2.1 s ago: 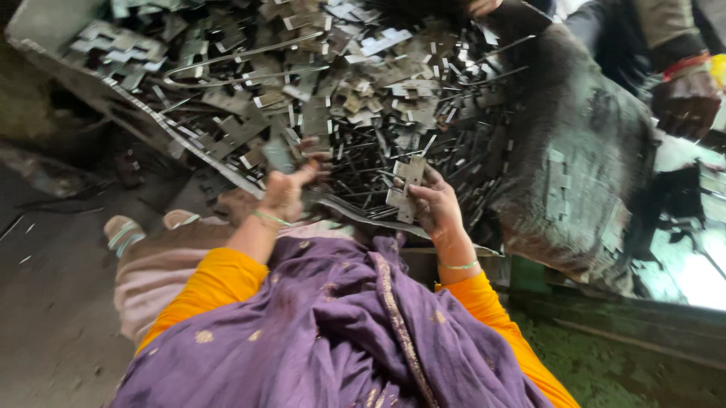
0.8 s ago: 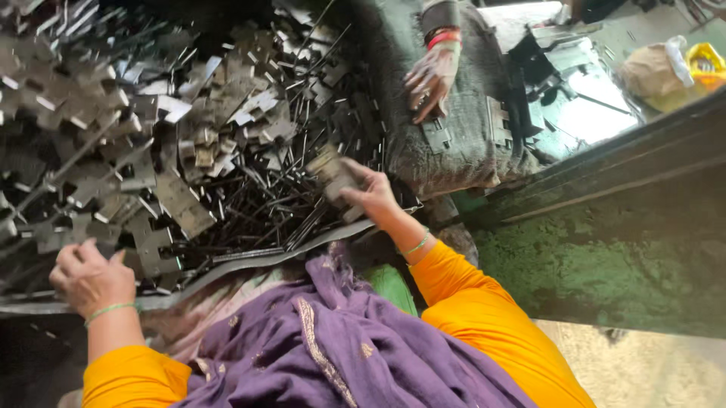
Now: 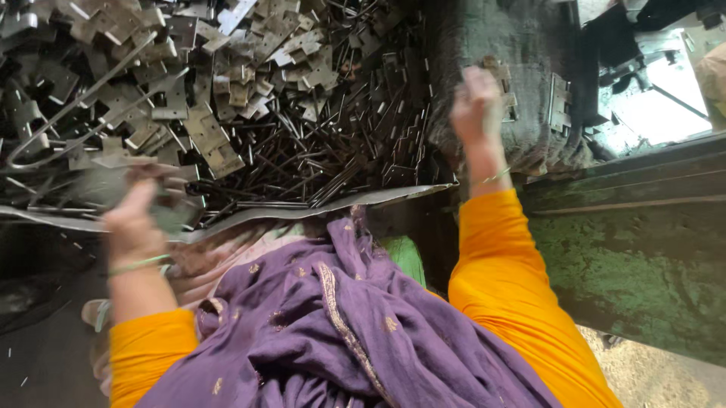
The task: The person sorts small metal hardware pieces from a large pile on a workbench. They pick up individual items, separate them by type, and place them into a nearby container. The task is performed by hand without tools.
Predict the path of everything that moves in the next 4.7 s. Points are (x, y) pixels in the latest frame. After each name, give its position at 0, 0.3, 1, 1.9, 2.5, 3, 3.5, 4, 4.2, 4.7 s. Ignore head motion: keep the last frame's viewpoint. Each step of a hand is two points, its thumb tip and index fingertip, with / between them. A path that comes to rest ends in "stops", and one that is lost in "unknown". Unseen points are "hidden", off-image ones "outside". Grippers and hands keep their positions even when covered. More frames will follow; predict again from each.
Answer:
notched steel hinge leaf: (493, 77) (492, 94) (492, 94) hidden hidden hidden hidden hidden hidden hidden
notched steel hinge leaf: (136, 195) (244, 201) (241, 193) (238, 225) (418, 67) (464, 93) stops
notched steel hinge leaf: hidden hidden (384, 154) (248, 225) (426, 69) (474, 92) stops
notched steel hinge leaf: (171, 177) (171, 177) (171, 177) (171, 177) (171, 177) (189, 166) (122, 199) (245, 199) (251, 203) (178, 201)
notched steel hinge leaf: hidden hidden hidden hidden hidden hidden hidden (324, 168) (326, 152) (329, 161)
left hand: (156, 192)/(165, 181) (233, 212)/(241, 199) (235, 200)/(240, 185) (231, 175)/(263, 167) (216, 170)/(163, 152) (204, 171)/(172, 168) (137, 195)/(124, 174) (249, 200)/(256, 193) (258, 196)/(260, 198) (207, 175)/(214, 171)
right hand: (464, 89)/(465, 74) (391, 167)/(385, 166) (399, 127)/(385, 127) (311, 215)/(282, 212) (441, 99)/(442, 85) (427, 95)/(432, 81) (396, 109)/(405, 110) (371, 147)/(367, 138) (377, 144)/(376, 135) (356, 188)/(345, 147)

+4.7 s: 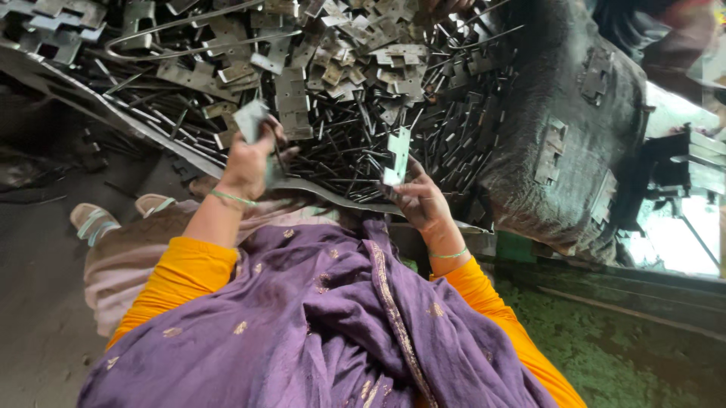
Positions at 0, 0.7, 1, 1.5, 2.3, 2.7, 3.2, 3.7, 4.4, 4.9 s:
notched steel hinge leaf: (259, 136) (328, 163) (535, 139) (530, 142) (544, 182) (544, 182) (544, 182) (544, 182) (544, 182) hidden
notched steel hinge leaf: (397, 155) (339, 159) (547, 144) (538, 145) (554, 186) (554, 186) (554, 186) (554, 186) (554, 186) hidden
rusty brown hinge leaf: (223, 121) (232, 130) (235, 132) (213, 123) (200, 129) (220, 124) (235, 131) (253, 139) (292, 159) (300, 158)
left hand: (273, 128)/(280, 126) (315, 182)/(304, 148) (256, 172)/(235, 141) (231, 162)/(219, 139) (181, 96)/(184, 91) (238, 171)/(215, 135) (234, 129)/(240, 125) (226, 110)/(250, 105) (274, 165)/(311, 147) (295, 172)/(311, 159)
right hand: (398, 191)/(399, 152) (361, 177)/(349, 149) (532, 154)/(548, 149) (541, 149)/(549, 140) (437, 158)/(438, 141) (405, 163)/(403, 145) (409, 170)/(408, 152) (365, 162)/(356, 147) (300, 183)/(303, 165) (306, 166)/(311, 157)

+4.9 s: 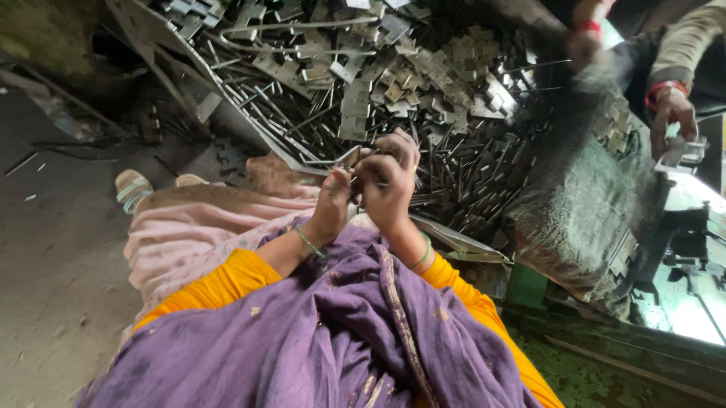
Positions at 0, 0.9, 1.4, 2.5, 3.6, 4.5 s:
rusty brown hinge leaf: (354, 162) (266, 164) (234, 181) hidden (321, 140) (352, 169)
notched steel hinge leaf: hidden hidden hidden hidden (457, 170) (364, 189)
left hand: (345, 175)/(360, 167) (223, 146)/(276, 139) (182, 155)/(236, 149) (305, 159)/(304, 157) (339, 157)/(345, 140) (360, 170)/(375, 173)
right hand: (359, 169)/(367, 161) (419, 172)/(418, 164) (410, 231)/(401, 218) (467, 203)/(470, 193) (478, 169)/(480, 168) (370, 207)/(363, 166)

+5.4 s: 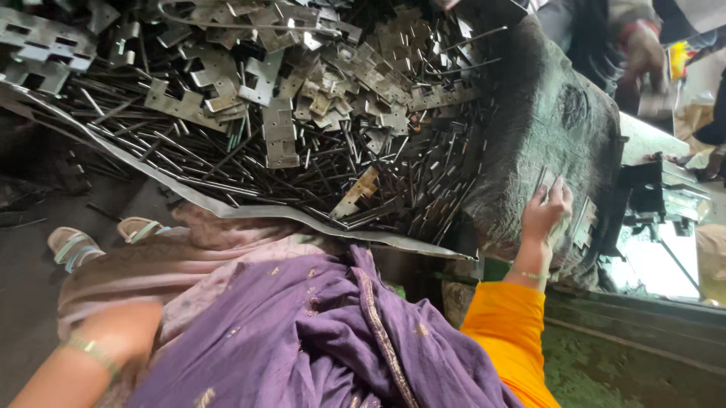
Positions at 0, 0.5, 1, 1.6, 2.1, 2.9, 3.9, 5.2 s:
rusty brown hinge leaf: (544, 187) (523, 193) (523, 193) (523, 193) (523, 193) hidden hidden hidden
notched steel hinge leaf: (554, 190) (533, 196) (533, 196) (533, 196) (533, 196) hidden hidden hidden
notched steel hinge leaf: (355, 194) (355, 194) (355, 194) (355, 194) (355, 194) hidden (350, 166) (351, 167)
notched steel hinge leaf: (279, 134) (279, 134) (279, 134) (279, 134) (279, 134) (279, 134) (272, 131) (204, 184)
left hand: (132, 368)/(143, 339) (145, 345)/(161, 318) (143, 358)/(154, 331) (144, 344)/(148, 317) (146, 344)/(144, 318) (76, 305)/(61, 284) (288, 181)/(284, 164) (240, 197)/(243, 151)
right hand: (546, 188)/(561, 177) (397, 194)/(392, 182) (380, 213)/(373, 201) (377, 214)/(370, 203) (376, 212)/(371, 202) (365, 213)/(342, 195) (352, 177)/(361, 161) (350, 171)/(346, 159)

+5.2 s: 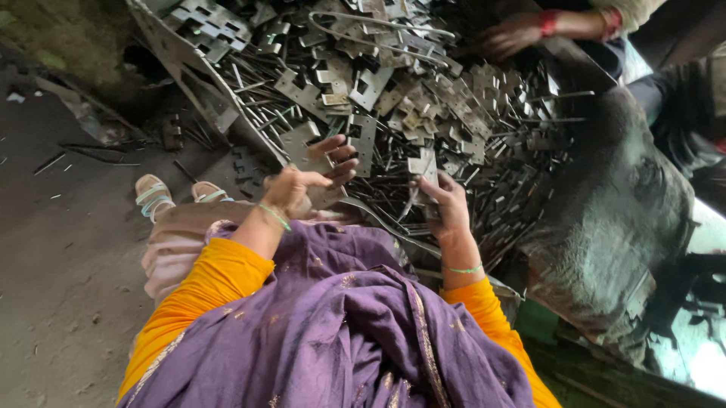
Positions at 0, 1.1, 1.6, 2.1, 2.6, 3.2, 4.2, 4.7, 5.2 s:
notched steel hinge leaf: (424, 176) (644, 227) (605, 239) hidden hidden hidden hidden hidden hidden
notched steel hinge leaf: (309, 161) (636, 226) (596, 235) hidden hidden hidden hidden hidden hidden
notched steel hinge leaf: (362, 144) (362, 133) (345, 131) (359, 129) (357, 128) (364, 182) (585, 219) stops
notched steel hinge leaf: hidden hidden hidden (463, 144) (502, 187) (374, 197) (595, 223) stops
notched steel hinge leaf: (302, 94) (302, 94) (302, 94) (302, 94) (302, 94) (302, 94) (292, 84) (311, 152) (325, 159)
left hand: (326, 181)/(338, 140) (352, 170)/(363, 157) (321, 105)/(324, 101) (359, 133)/(367, 124) (358, 129)/(363, 126) (382, 172)/(377, 168) (319, 91)/(320, 92) (294, 137)/(287, 128) (315, 138)/(315, 126)
right hand: (422, 180)/(420, 168) (614, 236)/(636, 230) (481, 143)/(500, 140) (471, 159)/(481, 144) (509, 213)/(508, 192) (384, 214)/(387, 187) (492, 157)/(500, 138) (457, 188)/(470, 185) (449, 192)/(460, 185)

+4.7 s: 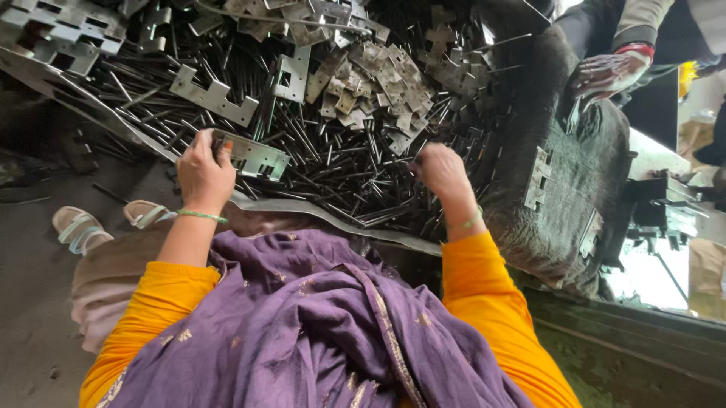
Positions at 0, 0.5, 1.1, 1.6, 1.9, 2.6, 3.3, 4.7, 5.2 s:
notched steel hinge leaf: (250, 156) (265, 162) (261, 159) (263, 163) (264, 161) (259, 157) (213, 131) (287, 180) (412, 163)
notched steel hinge leaf: hidden hidden hidden hidden hidden hidden (377, 176) (367, 162) (417, 168)
left hand: (227, 144)/(217, 136) (248, 142)/(246, 130) (240, 151)/(238, 138) (247, 159)/(239, 142) (247, 159)/(238, 141) (242, 148)/(241, 140) (202, 127)/(203, 125) (279, 160)/(295, 151) (310, 174)/(301, 148)
right hand: (409, 168)/(421, 163) (400, 175)/(410, 165) (396, 92)/(425, 99) (407, 88)/(433, 97) (394, 89)/(425, 94) (385, 114)/(399, 90) (387, 202)/(384, 176) (368, 178)/(378, 141) (423, 174)/(420, 155)

